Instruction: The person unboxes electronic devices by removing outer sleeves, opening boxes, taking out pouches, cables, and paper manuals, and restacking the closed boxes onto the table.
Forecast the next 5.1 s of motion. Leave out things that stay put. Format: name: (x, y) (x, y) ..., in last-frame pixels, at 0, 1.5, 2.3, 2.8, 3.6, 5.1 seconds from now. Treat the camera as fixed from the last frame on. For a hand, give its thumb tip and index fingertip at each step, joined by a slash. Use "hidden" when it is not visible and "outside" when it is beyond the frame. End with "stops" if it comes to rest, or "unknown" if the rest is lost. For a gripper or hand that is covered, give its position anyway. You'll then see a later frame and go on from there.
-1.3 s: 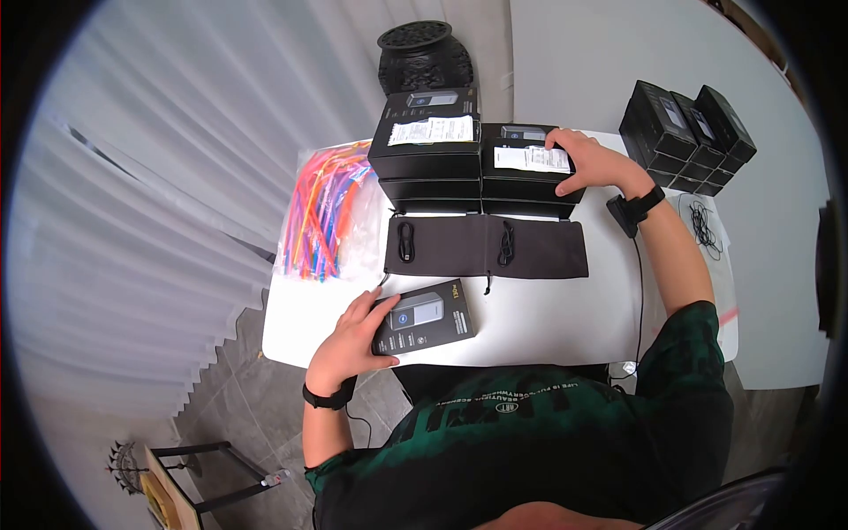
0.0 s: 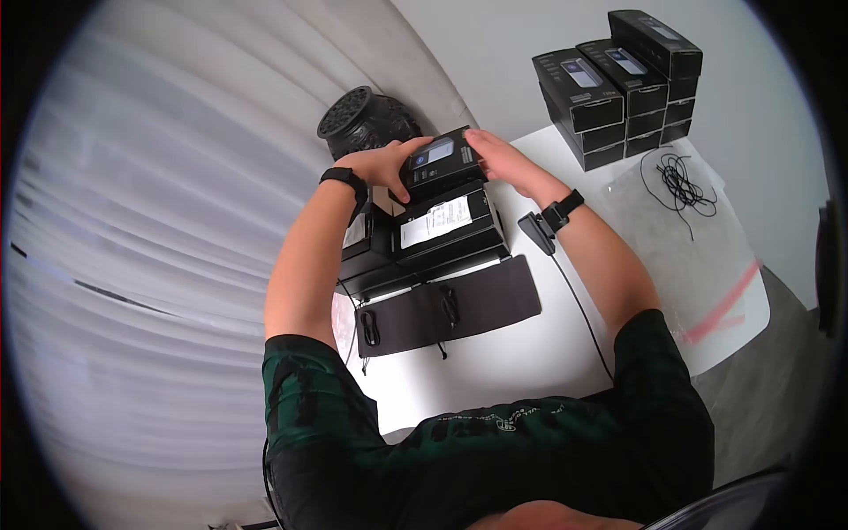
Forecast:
black printed box sleeve: (578, 85) (578, 85) (562, 83) (589, 142) (482, 392) (381, 402)
left hand: (403, 203)/(430, 139) (336, 448)/(337, 420) (345, 463)/(350, 446) (366, 448)/(375, 438) (444, 406)/(438, 393) (354, 405)/(352, 389)
right hand: (467, 132)/(458, 141) (533, 101)/(535, 91) (560, 126)/(578, 91) (612, 200)/(635, 158) (540, 415)/(517, 364) (537, 414)/(520, 356)

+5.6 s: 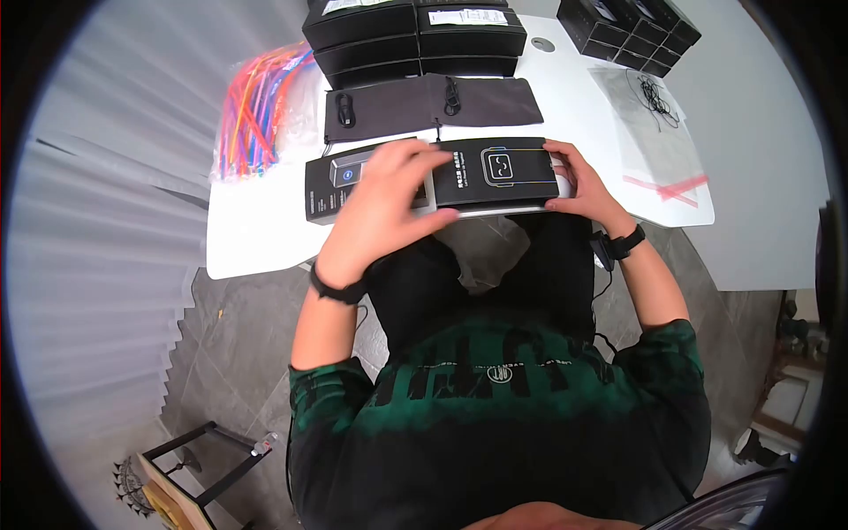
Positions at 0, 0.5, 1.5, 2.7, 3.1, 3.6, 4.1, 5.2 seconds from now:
black inner box with flip lid: (496, 172) (522, 186) (518, 199) (492, 188) (496, 180) (498, 178) (492, 178) (487, 127)
gray drawstring pouch: hidden hidden hidden (496, 177) (496, 177) (496, 177) (485, 174) (505, 106)
left hand: (441, 206)/(437, 152) (500, 197)/(515, 148) (447, 205)/(454, 164) (458, 210)/(461, 183) (455, 214)/(459, 181) (456, 215)/(465, 172) (453, 210)/(452, 128) (513, 173)/(497, 116)
right hand: (548, 208)/(543, 142) (546, 210)/(547, 136) (550, 208)/(537, 146) (552, 176)/(550, 168) (564, 175)/(538, 169) (531, 169)/(511, 124) (516, 178)/(488, 150) (503, 106)/(513, 87)

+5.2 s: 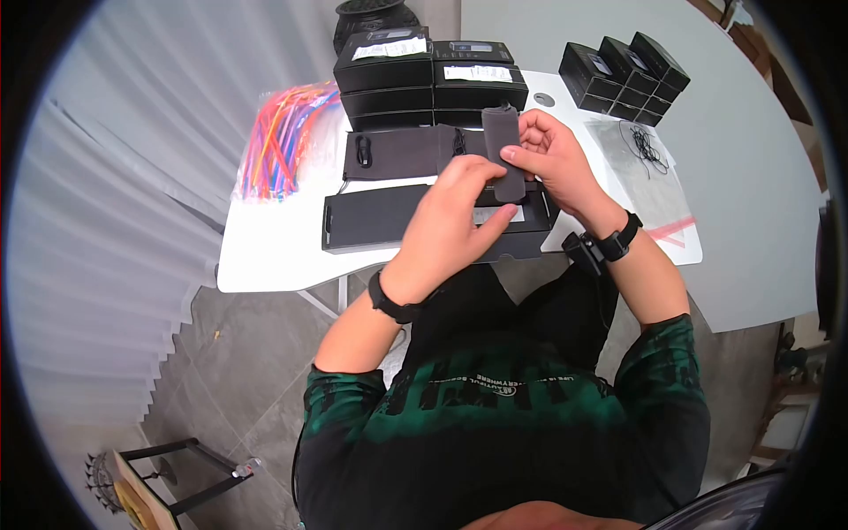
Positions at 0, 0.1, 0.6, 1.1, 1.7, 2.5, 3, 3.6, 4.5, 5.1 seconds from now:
gray drawstring pouch: (504, 154) (505, 146) (525, 193) (523, 199) (517, 225) (518, 221) (514, 166) (561, 94) (541, 93) (510, 90)
coiled black cable: hidden hidden hidden hidden hidden hidden hidden (440, 216) (404, 155) hidden
left hand: (508, 211)/(497, 163) (511, 199)/(500, 162) (511, 236)/(496, 202) (469, 196)/(507, 189) (469, 219)/(482, 191) (424, 195)/(500, 176) (435, 193)/(503, 156) (392, 194)/(426, 173) (408, 100)/(397, 60) (448, 94)/(433, 102)
right hand: (502, 155)/(512, 139) (504, 152)/(518, 134) (526, 230)/(532, 202) (535, 173)/(556, 172) (597, 193)/(585, 149) (539, 183)/(521, 169) (548, 91)/(529, 84) (618, 6)/(612, 3) (646, 82)/(613, 67) (559, 83)/(560, 97)

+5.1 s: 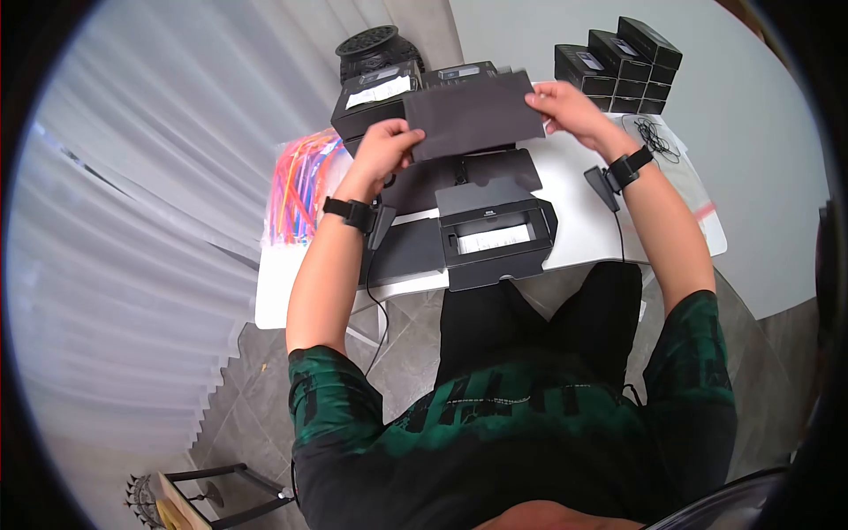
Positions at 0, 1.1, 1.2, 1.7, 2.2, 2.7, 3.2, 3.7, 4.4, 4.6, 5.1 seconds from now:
black inner box with flip lid: (496, 236) (496, 236) (496, 236) (496, 236) (496, 236) (496, 236) (495, 234) (491, 237) (498, 212) (513, 211) (497, 194)
gray drawstring pouch: (474, 115) (488, 167) stops
coiled black cable: hidden hidden hidden (453, 143) (456, 155) (451, 172) stops
white folded paper manuals: (494, 238) (494, 238) (494, 238) (494, 238) (494, 238) (494, 238) (494, 238) (494, 238) (510, 236) (514, 236) (524, 234)
left hand: (423, 131)/(411, 141) (446, 175)/(431, 188) (440, 153)/(430, 170) (448, 127)/(452, 106) (451, 148)/(453, 141) (446, 165)/(443, 162) (433, 255)/(432, 245) (432, 292)/(417, 271) (443, 188)/(460, 191) (507, 183)/(520, 177) (470, 160)/(486, 162)
right hand: (525, 96)/(530, 109) (528, 159)/(543, 170) (529, 151)/(544, 161) (462, 135)/(462, 134) (458, 160)/(465, 154) (505, 160)/(506, 156) (550, 215)/(550, 194) (543, 229)/(528, 192) (551, 208)/(535, 213) (553, 186)/(521, 187) (551, 186)/(507, 185)

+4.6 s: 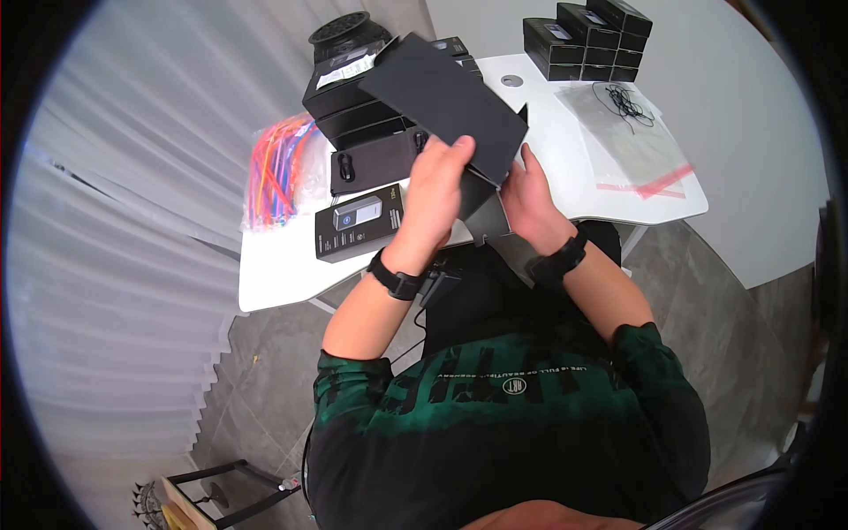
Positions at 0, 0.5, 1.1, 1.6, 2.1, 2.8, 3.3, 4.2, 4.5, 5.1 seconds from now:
black inner box with flip lid: (474, 166) (460, 152) (417, 172) (426, 175) (480, 189) (486, 200) (483, 198) (476, 201) stops
white folded paper manuals: (483, 200) (493, 198) (477, 211) (541, 162) (529, 143) (515, 161) (532, 161) (541, 172) stops
left hand: (465, 137)/(479, 133) (429, 120)/(446, 122) (332, 167)/(348, 149) (334, 194)/(357, 171) (430, 219)/(434, 212) (456, 220)/(422, 198) (468, 237)/(447, 199) (463, 234)/(441, 204) (462, 234)/(447, 204) (460, 236)/(452, 205)
right hand: (518, 146)/(488, 151) (518, 147)/(475, 150) (485, 192)/(474, 187) (539, 157)/(519, 145) (539, 139)/(521, 131) (530, 156)/(512, 150) (545, 157)/(529, 151) (551, 174)/(541, 166) stops

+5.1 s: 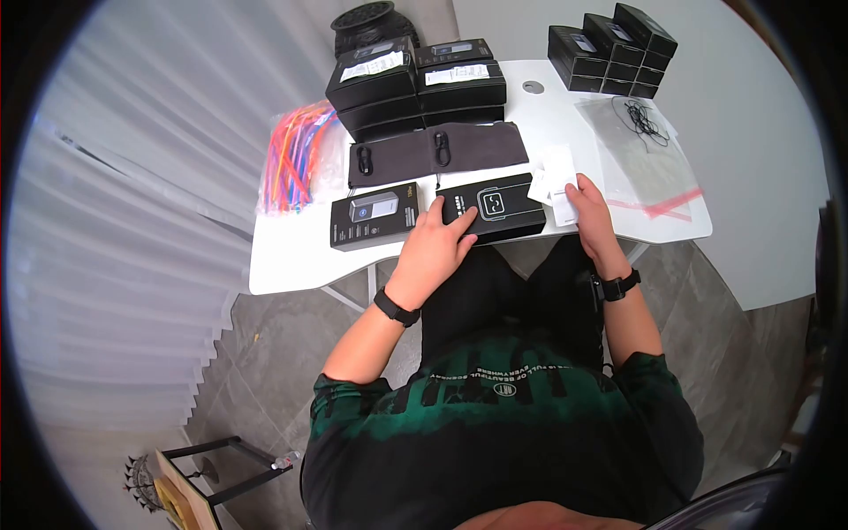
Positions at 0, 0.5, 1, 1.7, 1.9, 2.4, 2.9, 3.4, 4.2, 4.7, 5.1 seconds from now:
black inner box with flip lid: (492, 208) (488, 181) (488, 181) (488, 181) (488, 181) (488, 181) (480, 199) (479, 193) (486, 111) (452, 58) (445, 59)
white folded paper manuals: (555, 184) (514, 227) (478, 201) (487, 204) (482, 210) (485, 212) (486, 199) (483, 199) (493, 104) (454, 45) (446, 49)
left hand: (472, 239)/(467, 209) (470, 205)/(506, 217) (482, 224)/(482, 209) (469, 197)/(477, 198) (467, 195)/(478, 196) (458, 204)/(459, 184) (461, 211)/(459, 198) (466, 228)/(463, 203) (376, 196)/(353, 161) (338, 249)/(321, 232) (331, 237)/(336, 241)
right hand: (566, 185)/(555, 178) (539, 222)/(532, 219) (496, 214)/(491, 207) (514, 193)/(504, 199) (508, 203)/(506, 206) (508, 198)/(506, 194) (507, 194)/(503, 191) (515, 217)/(503, 199) (539, 135)/(515, 90) (489, 65)/(472, 38) (478, 66)/(454, 39)

